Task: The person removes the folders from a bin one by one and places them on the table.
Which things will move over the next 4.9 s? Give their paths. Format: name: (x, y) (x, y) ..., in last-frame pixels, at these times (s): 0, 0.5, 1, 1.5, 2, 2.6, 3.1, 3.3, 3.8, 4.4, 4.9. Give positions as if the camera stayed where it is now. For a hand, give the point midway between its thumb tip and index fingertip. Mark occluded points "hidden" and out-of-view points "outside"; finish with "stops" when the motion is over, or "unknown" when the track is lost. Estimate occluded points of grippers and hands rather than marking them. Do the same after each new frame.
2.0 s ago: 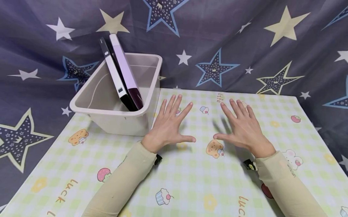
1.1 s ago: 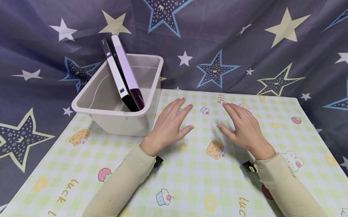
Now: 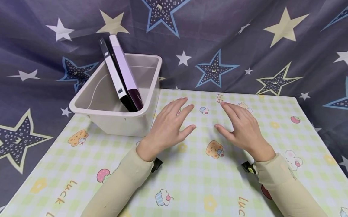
left hand: (189, 116) (189, 114) (187, 114) (180, 116) (174, 117) (166, 116) (160, 113) (156, 112) (150, 108) (136, 103) (115, 94)
right hand: (214, 115) (212, 114) (207, 112) (204, 110) (201, 109) (197, 105) (191, 101) (189, 100) (187, 98) (185, 95) (183, 94)

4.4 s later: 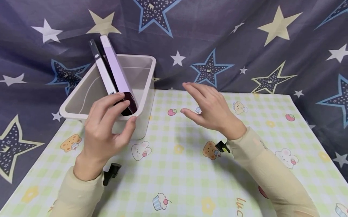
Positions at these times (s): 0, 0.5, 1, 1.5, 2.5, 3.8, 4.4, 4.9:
left hand: (127, 109) (105, 100) (92, 93) (83, 94) (78, 100) (69, 100) stops
right hand: (179, 98) (177, 96) (175, 94) (175, 91) (174, 85) (171, 78) (164, 78) (160, 77)

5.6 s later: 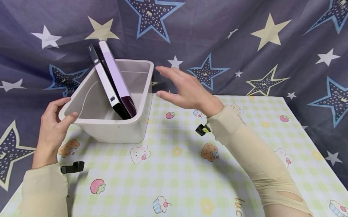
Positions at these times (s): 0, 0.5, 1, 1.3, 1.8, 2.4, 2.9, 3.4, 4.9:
right hand: (153, 82) (147, 81) (141, 80) (138, 79) (134, 78) (124, 79) (115, 80) (112, 82) (117, 86)

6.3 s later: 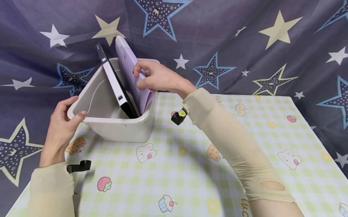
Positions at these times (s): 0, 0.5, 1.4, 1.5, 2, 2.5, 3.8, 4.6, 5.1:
lilac folder: (133, 78) (136, 77) (138, 76) (138, 77) (140, 76) (141, 73) (144, 75) (145, 74) (148, 73)
right hand: (135, 82) (139, 78) (141, 69) (142, 70) (144, 71) (148, 68) (151, 67) (151, 67) (157, 68)

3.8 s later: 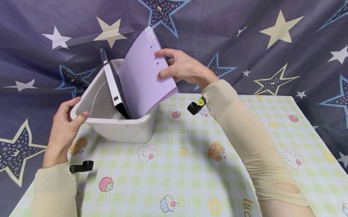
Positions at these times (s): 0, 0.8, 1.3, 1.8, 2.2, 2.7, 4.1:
lilac folder: (146, 75) (146, 74) (149, 73) (157, 69) (160, 68) (165, 68) (177, 71)
right hand: (153, 67) (152, 67) (159, 68) (165, 67) (171, 68) (181, 68) (200, 75)

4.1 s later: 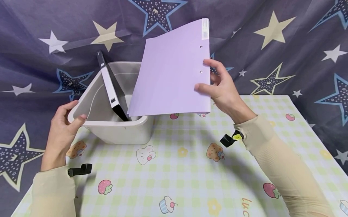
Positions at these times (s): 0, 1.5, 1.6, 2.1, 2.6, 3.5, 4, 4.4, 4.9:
lilac folder: (173, 72) (188, 80) (189, 81) (193, 85) (197, 90) (200, 96) (198, 98) (197, 100) (194, 102)
right hand: (196, 76) (216, 85) (217, 86) (223, 91) (228, 95) (228, 99) (226, 100) (224, 102) (221, 103)

